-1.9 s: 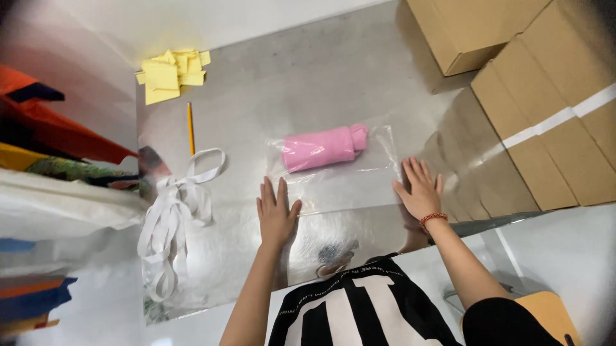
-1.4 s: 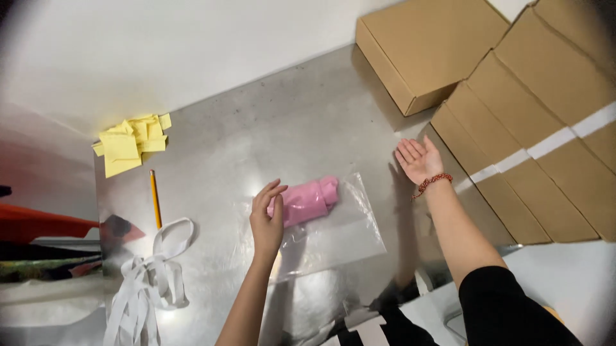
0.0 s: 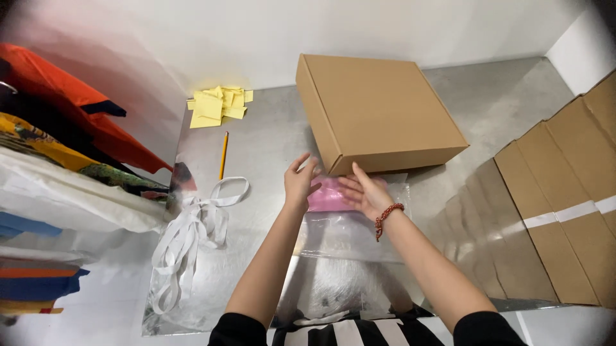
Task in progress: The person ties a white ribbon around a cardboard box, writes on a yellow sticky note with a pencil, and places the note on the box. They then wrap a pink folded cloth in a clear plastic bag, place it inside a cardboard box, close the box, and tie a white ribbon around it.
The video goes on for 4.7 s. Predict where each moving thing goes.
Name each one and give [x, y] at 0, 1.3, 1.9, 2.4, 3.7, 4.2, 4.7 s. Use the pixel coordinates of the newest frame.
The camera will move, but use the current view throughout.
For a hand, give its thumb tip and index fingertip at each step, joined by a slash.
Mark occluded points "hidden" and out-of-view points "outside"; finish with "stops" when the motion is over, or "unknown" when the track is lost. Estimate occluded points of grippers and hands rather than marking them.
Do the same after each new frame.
brown cardboard box with hinged lid: [377, 111] [377, 110] [378, 106] [376, 110] [365, 98] [360, 115] [360, 115]
pink cloth in clear plastic bag: [337, 204] [337, 204] [337, 204] [337, 204] [337, 204] [337, 204] [341, 216]
left hand: [317, 159]/[308, 154] [313, 163]/[311, 161] [307, 164]/[306, 161] [301, 169]/[301, 166] [291, 178]/[293, 162] [281, 221]/[277, 207] [286, 246]/[279, 237]
right hand: [353, 161]/[348, 176] [425, 139]/[415, 159] [426, 129]/[415, 149] [415, 136]/[409, 153] outside [437, 186]/[435, 181] [407, 246]/[414, 245]

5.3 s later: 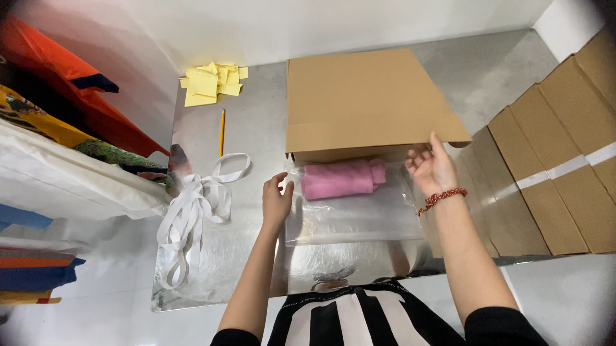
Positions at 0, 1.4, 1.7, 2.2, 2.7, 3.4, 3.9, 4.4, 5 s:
brown cardboard box with hinged lid: [368, 106] [351, 84] [351, 84] [351, 84] [351, 84] [349, 71] [345, 76] [350, 83] [356, 135]
pink cloth in clear plastic bag: [346, 190] [346, 190] [345, 191] [350, 212] [361, 175] [350, 124] stops
left hand: [291, 183]/[285, 175] [290, 190]/[280, 184] [297, 196]/[291, 194] [295, 208]/[293, 210] [291, 163]/[288, 169] [288, 129]/[279, 102] [275, 151]/[269, 131] [266, 158]/[266, 150] [260, 184]/[262, 174]
right hand: [434, 134]/[427, 143] [416, 175]/[423, 166] [399, 184]/[407, 185] [407, 207]/[411, 205] [428, 158]/[436, 161] [415, 26]/[417, 16] [411, 21]/[421, 3] [443, 67]/[441, 57] [457, 154]/[476, 111]

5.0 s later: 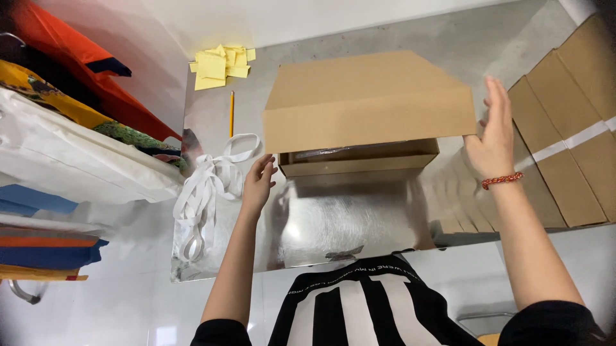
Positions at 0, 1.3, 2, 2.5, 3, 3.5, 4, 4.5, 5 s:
brown cardboard box with hinged lid: [364, 113] [355, 131] [376, 90] [369, 81] [364, 89] [371, 128] [358, 139] stops
long white ribbon: [207, 190] [207, 190] [207, 190] [207, 190] [207, 190] [207, 190] [207, 190] [194, 204] [198, 269]
left hand: [269, 164]/[271, 155] [293, 134]/[281, 133] [238, 84]/[259, 71] [221, 80]/[230, 61] [259, 88]/[257, 77] [282, 171]/[269, 153] [249, 195]/[238, 178] [228, 239]/[236, 245] outside
right hand: [467, 126]/[488, 80] [422, 127]/[431, 123] [495, 64]/[477, 53] [545, 18]/outside [489, 48]/[475, 38] [478, 144]/[485, 131] [420, 166]/[424, 151] [306, 211]/[298, 203] [284, 342]/[271, 325]

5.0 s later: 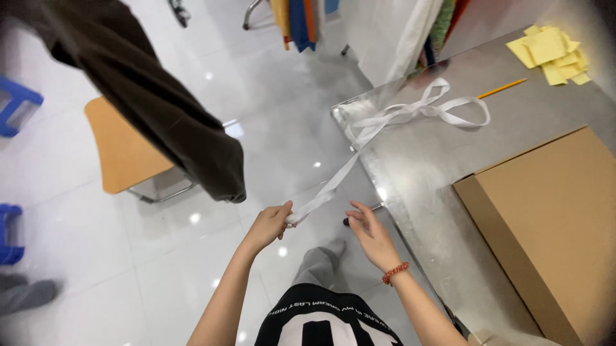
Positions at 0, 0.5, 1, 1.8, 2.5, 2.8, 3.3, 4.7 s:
long white ribbon: [380, 125] [327, 197] [200, 315] [44, 338] outside outside outside outside
left hand: [290, 204]/[294, 225] [209, 315]/[208, 331] [183, 291]/[200, 290] outside/[72, 333] outside outside outside/[1, 339] [302, 276]/[288, 281]
right hand: [351, 219]/[351, 204] [293, 207]/[286, 206] outside/[164, 345] [72, 310]/[74, 297] [100, 296]/[104, 298] [1, 335]/[11, 342] outside outside

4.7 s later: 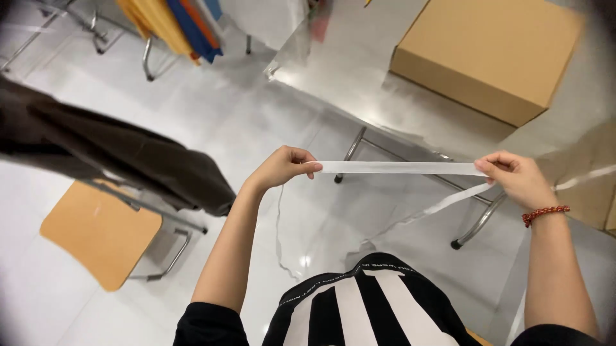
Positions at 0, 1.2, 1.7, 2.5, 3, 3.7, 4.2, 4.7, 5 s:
brown cardboard box with hinged lid: [486, 56] [486, 56] [486, 56] [482, 62] [490, 54] outside outside stops
long white ribbon: [397, 167] [486, 44] [488, 39] [484, 57] [375, 70] [384, 48] [384, 71] [412, 62] [431, 76]
left hand: [320, 166]/[313, 177] [424, 8]/[417, 12] [422, 1]/[416, 10] [411, 24]/[411, 31] [396, 11]/[400, 7] outside/[385, 4] [378, 37]/[384, 39] [407, 62]/[412, 57] [432, 80]/[437, 78]
right hand: [477, 162]/[479, 171] [563, 80]/[561, 91] [567, 72]/[561, 79] [565, 89]/[558, 92] [563, 100]/[552, 101] [579, 73]/[570, 81] [533, 92]/[523, 93] [526, 85]/[523, 85] [493, 94]/[495, 102]

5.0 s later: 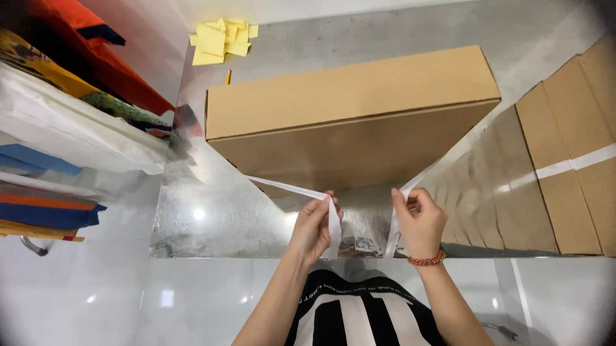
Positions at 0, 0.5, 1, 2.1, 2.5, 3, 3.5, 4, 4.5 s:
long white ribbon: [325, 197] [354, 188] [356, 187] [317, 184] [331, 189] [322, 188] [326, 190] [335, 186] [331, 189]
left hand: [329, 201]/[332, 193] [363, 187]/[360, 183] [360, 189]/[359, 186] [340, 197]/[340, 196] [323, 192]/[332, 190] [302, 199]/[318, 202] [297, 204]/[305, 211] [297, 203]/[308, 202] [297, 205]/[306, 207]
right hand: [395, 192]/[401, 200] [360, 197]/[363, 198] [366, 213]/[371, 219] [314, 187]/[311, 191] [339, 197]/[332, 193] [345, 196]/[355, 189] [343, 203]/[348, 194] [347, 194]/[346, 189] [344, 204]/[341, 183]

